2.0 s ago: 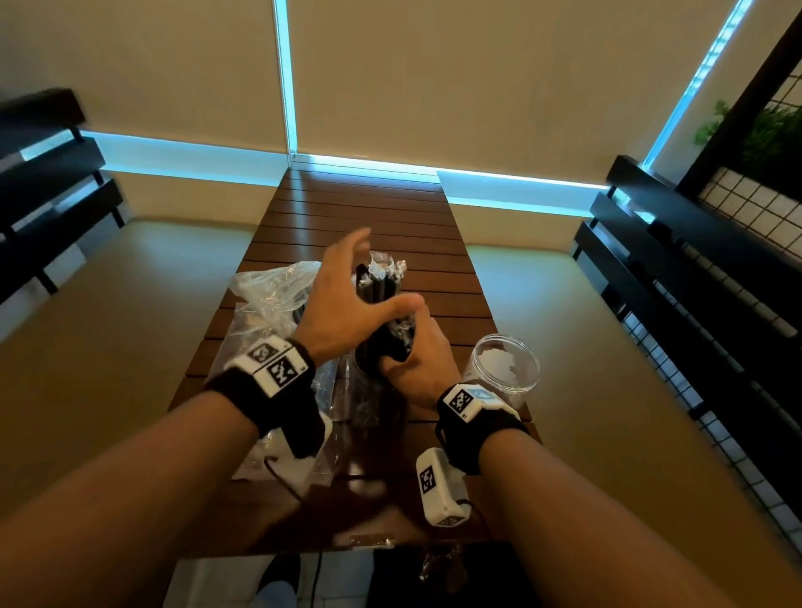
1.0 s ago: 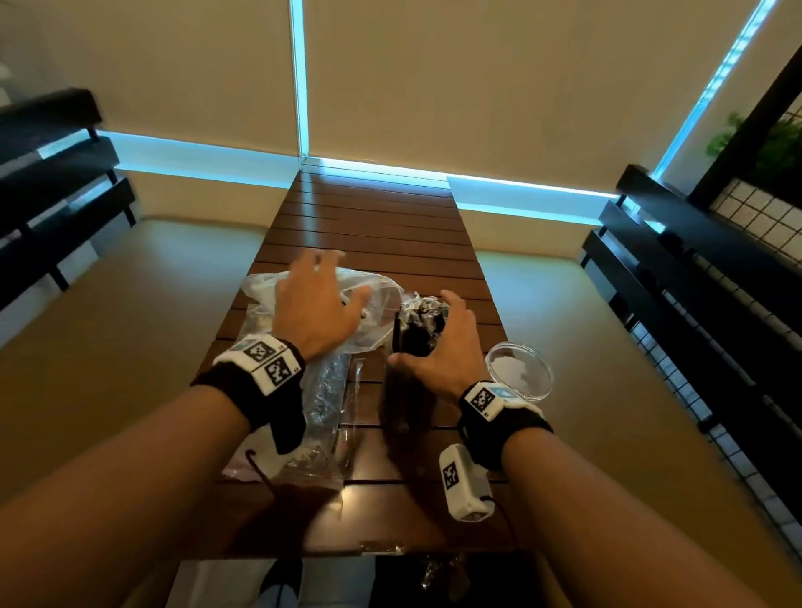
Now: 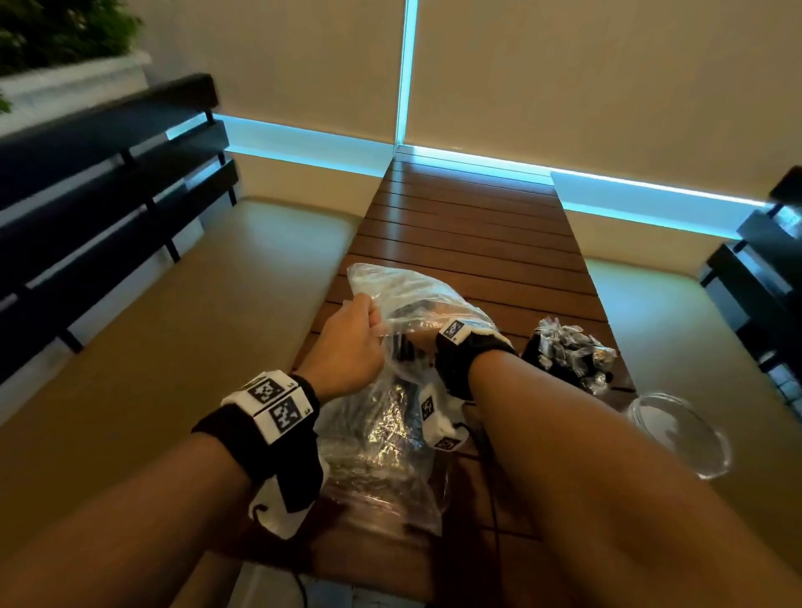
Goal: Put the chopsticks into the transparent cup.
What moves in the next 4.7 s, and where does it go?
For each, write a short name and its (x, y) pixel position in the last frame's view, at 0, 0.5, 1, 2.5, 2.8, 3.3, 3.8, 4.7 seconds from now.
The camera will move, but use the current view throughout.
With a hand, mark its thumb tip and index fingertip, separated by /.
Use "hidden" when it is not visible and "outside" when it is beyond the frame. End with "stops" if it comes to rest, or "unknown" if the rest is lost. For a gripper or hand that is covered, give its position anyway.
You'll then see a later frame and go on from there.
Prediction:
thin whitish plastic bag: (407, 307) (412, 304) (422, 298) hidden (541, 360) stops
clear cup packed with black chopsticks: (558, 370) (558, 370) (558, 370) (558, 370) (558, 370) (558, 370) (551, 405) (544, 408)
bunch of wrapped black chopsticks: (401, 341) (413, 342) (428, 330) (495, 215) (508, 228) (521, 257) (545, 281) (541, 326)
left hand: (380, 321)/(379, 327) (391, 323)/(393, 328) (404, 319)/(393, 308) (569, 193)/(544, 210) (535, 249)/(510, 242) (579, 218)/(540, 229) (585, 250)/(564, 271) (579, 315)/(555, 312)
right hand: (406, 339)/(410, 343) (425, 351)/(425, 332) (434, 321)/(431, 325) (473, 324)/(492, 255) (743, 114)/(679, 94) (586, 303)/(655, 230) (530, 372)/(588, 339) (527, 386)/(562, 326)

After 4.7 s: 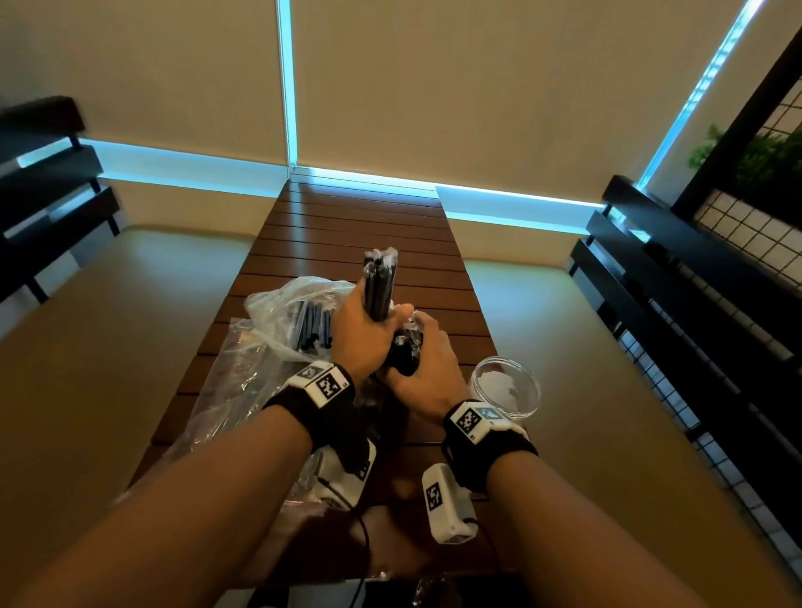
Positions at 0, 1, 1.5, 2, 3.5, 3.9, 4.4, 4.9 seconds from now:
thin whitish plastic bag: (294, 316) (294, 316) (294, 316) (231, 298) (244, 304) (273, 308) (259, 311) (259, 311)
clear cup packed with black chopsticks: (391, 382) (386, 392) (366, 368) stops
bunch of wrapped black chopsticks: (378, 313) (398, 344) hidden hidden hidden hidden hidden hidden
bunch of wrapped black chopsticks: (313, 326) (313, 326) (298, 325) (287, 324) (288, 315) (348, 300) (286, 256) (307, 227)
left hand: (413, 302)/(393, 301) (421, 346)/(406, 298) (329, 289)/(304, 254) (254, 309)/(249, 313) (243, 316)/(238, 304) (266, 319)/(246, 302) (334, 228)/(321, 235) (375, 198)/(322, 211)
right hand: (380, 367)/(407, 313) (393, 378)/(416, 314) (357, 316)/(375, 282) (286, 328)/(292, 334) (302, 335)/(304, 336) (347, 326)/(338, 307) (293, 330)/(293, 251) (293, 349)/(306, 333)

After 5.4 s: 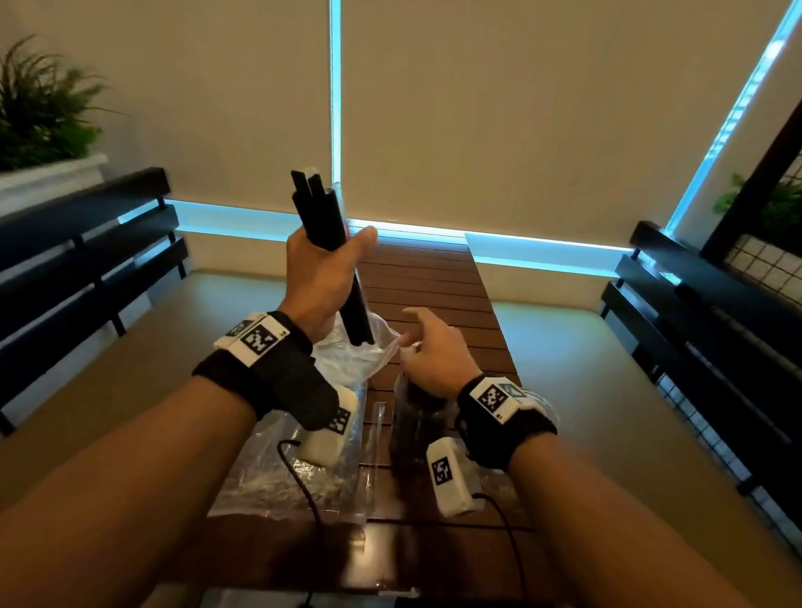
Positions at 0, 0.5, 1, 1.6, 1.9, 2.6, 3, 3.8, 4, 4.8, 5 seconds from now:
clear cup packed with black chopsticks: (417, 414) (418, 399) (425, 397) (426, 398) (424, 394) (417, 401) (410, 406) (407, 408) (408, 412) (410, 401) (419, 393)
bunch of wrapped black chopsticks: (333, 257) (382, 313) (383, 305) (366, 306) (368, 321) (404, 332) (414, 332) (421, 378) (422, 382) hidden hidden
left hand: (377, 228)/(351, 242) (413, 287)/(394, 302) (410, 277)/(397, 282) (379, 270)/(365, 271) (380, 286)/(369, 295) (431, 315)/(417, 315) (449, 326)/(418, 297) (438, 346)/(429, 324) (439, 355)/(426, 328) (428, 329)/(412, 305) (353, 331)/(319, 298)
right hand: (396, 347)/(403, 309) (395, 400)/(447, 346) (420, 387)/(450, 347) (418, 386)/(446, 343) (409, 395)/(442, 341) (401, 382)/(436, 342) (403, 387)/(439, 343) (401, 390)/(433, 341) (408, 392)/(435, 342) (405, 386)/(439, 341) (417, 382)/(455, 339)

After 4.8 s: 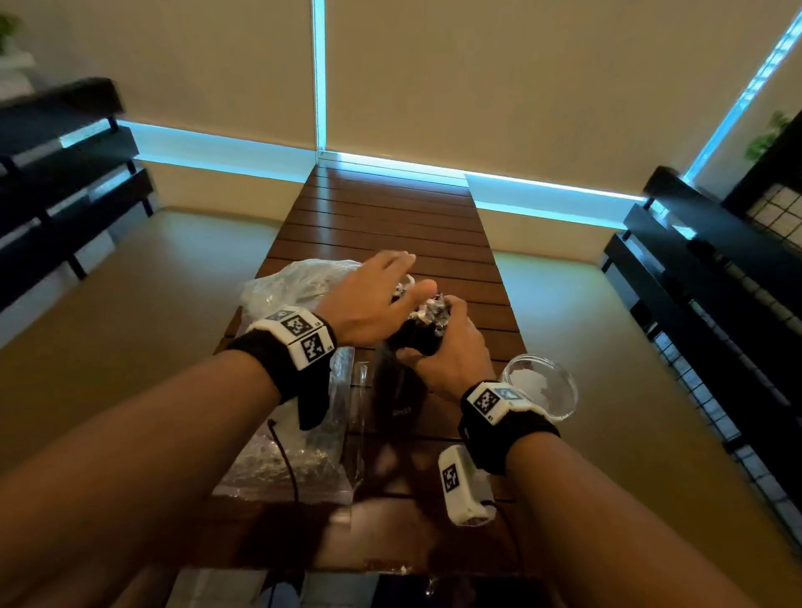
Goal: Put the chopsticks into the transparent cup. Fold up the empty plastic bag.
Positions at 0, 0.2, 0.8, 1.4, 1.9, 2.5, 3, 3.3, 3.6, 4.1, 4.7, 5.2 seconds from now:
thin whitish plastic bag: (294, 288) (294, 288) (356, 290) (368, 287) stops
clear zip bag of chopsticks: (294, 432) (294, 432) (294, 432) (249, 378) (236, 318) (264, 343) (261, 370) (272, 371) (285, 371) (303, 370) (306, 367) (317, 360)
clear cup packed with black chopsticks: (405, 370) (415, 360) (422, 346) stops
left hand: (430, 285)/(409, 253) (337, 284)/(294, 242) (332, 277)/(317, 275) (224, 354)/(207, 406) (217, 241)/(179, 273) (286, 304)/(270, 297) (270, 269)/(266, 268) (273, 260)/(277, 256) (299, 271)/(294, 277) (304, 285)/(307, 295) (271, 291)/(248, 286) (255, 301)/(268, 248)
right hand: (399, 351)/(440, 299) (413, 346)/(460, 296) (336, 353)/(340, 350) (277, 407)/(276, 389) (306, 303)/(300, 312) (298, 313)/(311, 305) (281, 287)/(283, 301) (286, 275)/(283, 298) (291, 285)/(292, 299) (310, 309)/(299, 310) (371, 295)/(362, 277) (395, 290)/(397, 265)

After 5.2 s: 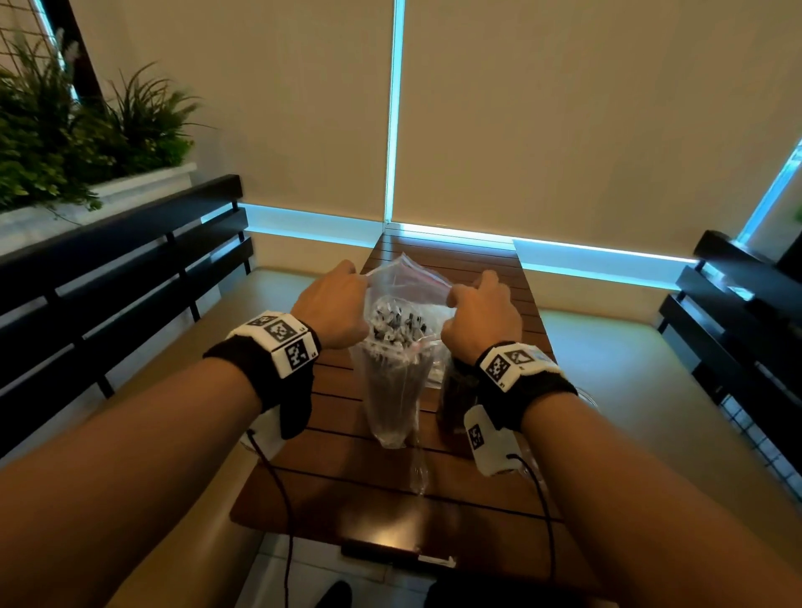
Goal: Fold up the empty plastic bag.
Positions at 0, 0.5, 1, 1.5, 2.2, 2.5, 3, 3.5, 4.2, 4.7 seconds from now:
clear zip bag of chopsticks: (399, 357) (362, 359) (365, 386) (364, 378) (355, 371) (364, 378) (380, 377) (392, 393) (441, 391) (442, 402)
bunch of wrapped black chopsticks: hidden hidden hidden hidden hidden hidden hidden (402, 390) (458, 380) (459, 355)
left hand: (359, 320)/(367, 288) (403, 312)/(412, 274) (378, 342)/(410, 312) (375, 337)/(416, 314) (397, 351)/(425, 322) (392, 356)/(427, 331) (414, 363)/(436, 335) (395, 395)/(423, 340) (448, 410)/(461, 353) (463, 367)/(463, 363)
right hand: (450, 318)/(452, 302) (384, 319)/(385, 324) (388, 360)/(399, 357) (381, 376)/(396, 366) (380, 371)/(388, 374) (393, 396)/(398, 392) (398, 405)/(398, 395) (402, 400)/(401, 385) (479, 391)/(482, 389) (473, 316)/(469, 344)

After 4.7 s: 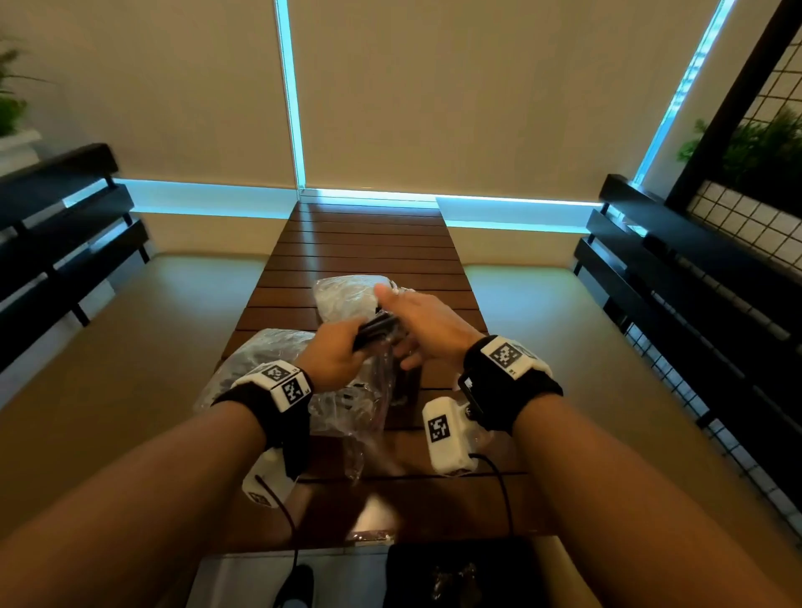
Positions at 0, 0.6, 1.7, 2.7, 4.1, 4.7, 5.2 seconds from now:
clear zip bag of chopsticks: (301, 382) (301, 382) (301, 382) (301, 382) (301, 382) (232, 387) (218, 372)
wide transparent cup: hidden (486, 381) (426, 410) stops
bunch of wrapped black chopsticks: (370, 332) (323, 271) (379, 231) (460, 282) (427, 376) stops
left hand: (377, 343)/(378, 338) (348, 248)/(348, 262) (421, 220)/(418, 243) (488, 291)/(490, 295) (409, 406)/(391, 339) (313, 377)/(316, 374) (307, 376)/(318, 365)
right hand: (374, 289)/(378, 318) (406, 354)/(411, 346) (446, 278)/(383, 303) (421, 265)/(451, 253) (435, 318)/(455, 308) (347, 434)/(347, 425) (315, 412)/(309, 399)

